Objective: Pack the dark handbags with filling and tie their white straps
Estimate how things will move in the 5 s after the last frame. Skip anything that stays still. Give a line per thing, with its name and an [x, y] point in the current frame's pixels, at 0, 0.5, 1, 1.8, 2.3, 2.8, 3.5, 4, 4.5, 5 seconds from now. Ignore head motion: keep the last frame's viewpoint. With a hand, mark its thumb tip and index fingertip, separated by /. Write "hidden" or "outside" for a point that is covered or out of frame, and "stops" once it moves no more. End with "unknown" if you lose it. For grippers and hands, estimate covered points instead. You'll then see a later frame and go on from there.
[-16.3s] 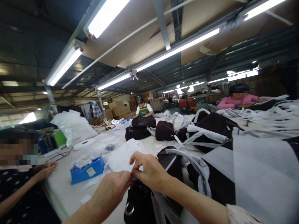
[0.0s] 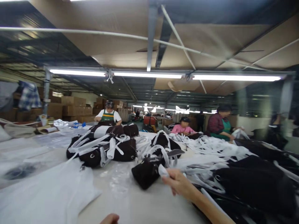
dark handbag with coiled white strap: [149, 171] outside outside outside outside outside outside outside outside outside

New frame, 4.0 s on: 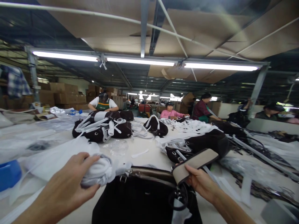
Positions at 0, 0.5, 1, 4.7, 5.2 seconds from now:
dark handbag with coiled white strap: [146, 199] [145, 197] [148, 207] [142, 190] [154, 190]
left hand: [94, 178]/[99, 159] [132, 155]/[137, 138] [121, 188]/[129, 184] [151, 173]/[157, 165] [194, 163]/[185, 167]
right hand: [181, 165]/[180, 164] [184, 171]/[183, 173] [187, 175]/[195, 188] unknown

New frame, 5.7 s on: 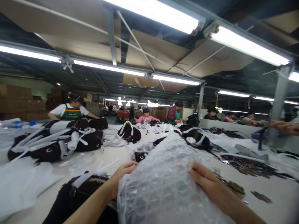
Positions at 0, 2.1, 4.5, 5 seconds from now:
dark handbag with coiled white strap: [89, 199] [79, 219] stops
clear air-bubble filling sheet: [166, 187] [96, 189] [74, 199] [65, 217]
left hand: [138, 166]/[139, 168] [32, 175]/[35, 169] [123, 146]/[124, 150] [127, 170]/[128, 145]

